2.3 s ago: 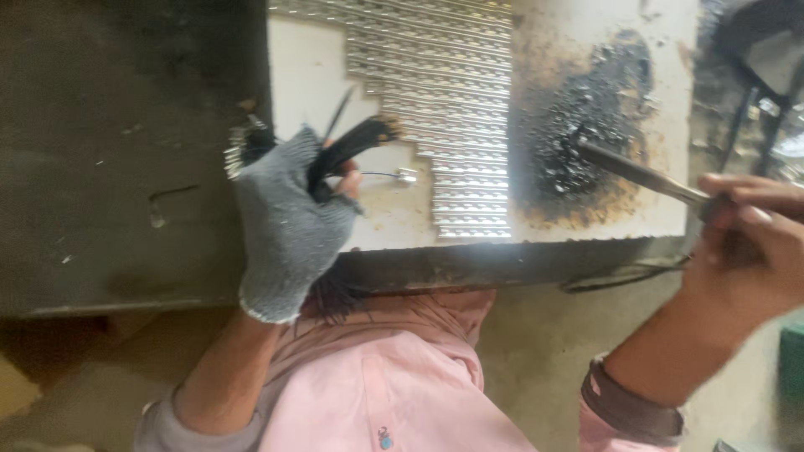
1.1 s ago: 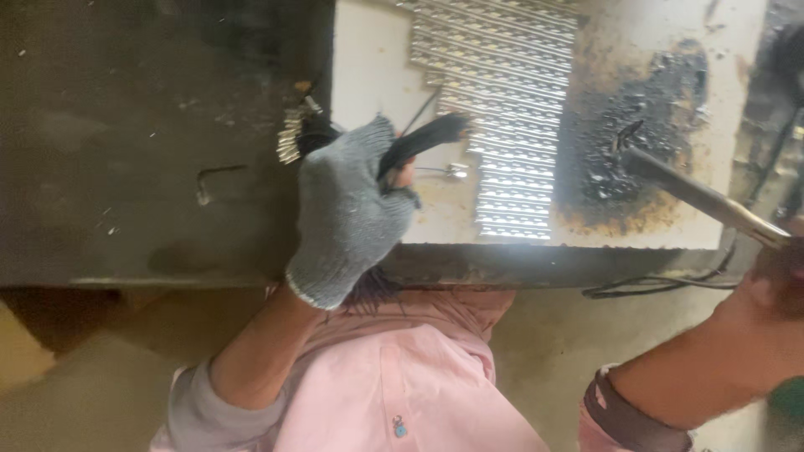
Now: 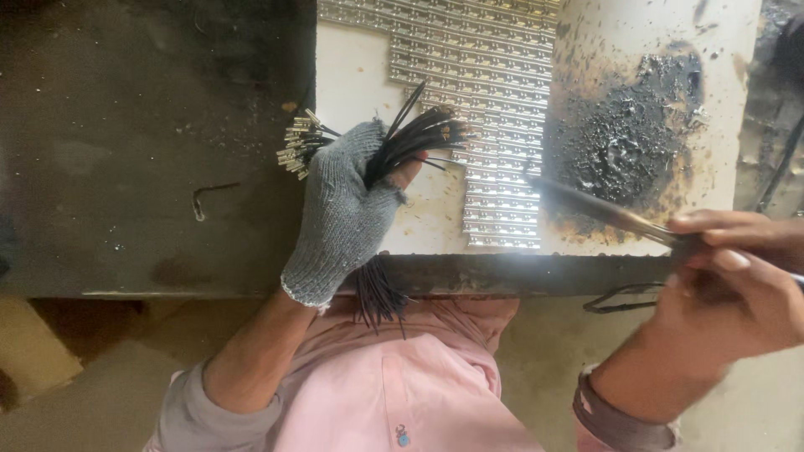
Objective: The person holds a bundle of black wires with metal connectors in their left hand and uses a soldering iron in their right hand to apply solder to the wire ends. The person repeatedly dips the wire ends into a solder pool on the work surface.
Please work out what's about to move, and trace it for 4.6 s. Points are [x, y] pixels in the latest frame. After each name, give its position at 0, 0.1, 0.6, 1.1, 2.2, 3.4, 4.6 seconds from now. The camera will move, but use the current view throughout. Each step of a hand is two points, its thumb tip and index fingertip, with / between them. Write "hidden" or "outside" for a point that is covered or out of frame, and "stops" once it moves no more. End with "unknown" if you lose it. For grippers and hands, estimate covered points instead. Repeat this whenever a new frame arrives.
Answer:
bundle of black wires with metal connectors: [387, 156] [388, 153] [397, 146] [396, 146] [325, 143] [393, 122] [174, 116]
soldering iron: [681, 241] [650, 234] [611, 202] [608, 205] [762, 234] [585, 172] [756, 254]
left hand: [419, 159]/[413, 155] [421, 155]/[414, 156] [415, 150]/[403, 147] [417, 151]/[405, 144] [339, 144]/[333, 145] [404, 128]/[393, 135] [264, 123]/[264, 131]
right hand: [707, 242]/[729, 256] [670, 220]/[695, 239] [635, 187]/[648, 203] [655, 193]/[652, 219] [789, 251]/[783, 259] [609, 151]/[612, 168] outside/[795, 280]

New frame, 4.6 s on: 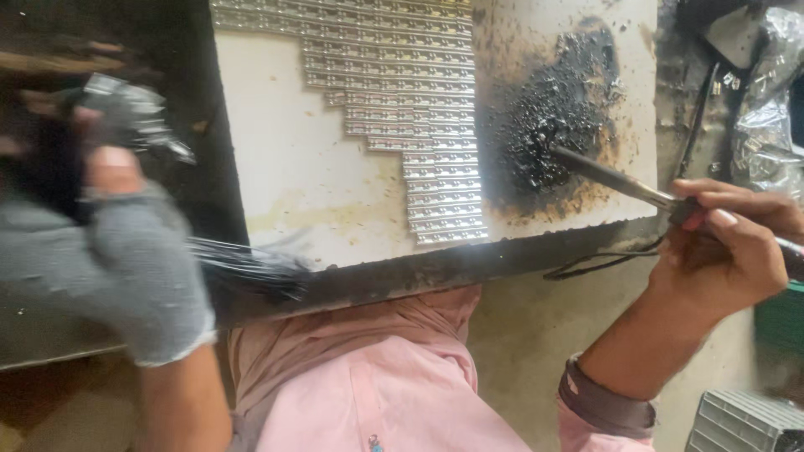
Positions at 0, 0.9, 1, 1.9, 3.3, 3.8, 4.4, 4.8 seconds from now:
bundle of black wires with metal connectors: [69, 157] [316, 140] [320, 140] [323, 136] [326, 138] [330, 138] [330, 136] [287, 151]
soldering iron: [681, 208] [557, 173] [550, 169] [574, 148] [568, 178] [540, 186] [624, 162] [689, 202]
left hand: [181, 150]/[184, 158] [341, 125]/[328, 134] [343, 123]/[329, 138] [342, 132]/[327, 136] [347, 136]/[340, 139] [344, 136]/[338, 141] [340, 134]/[341, 131] [299, 151]/[306, 151]
right hand: [739, 215]/[715, 227] [569, 158]/[593, 167] [555, 154]/[582, 160] [622, 141]/[618, 156] [582, 158]/[601, 172] [567, 171]/[567, 173] [646, 169]/[637, 173] [740, 216]/[720, 217]

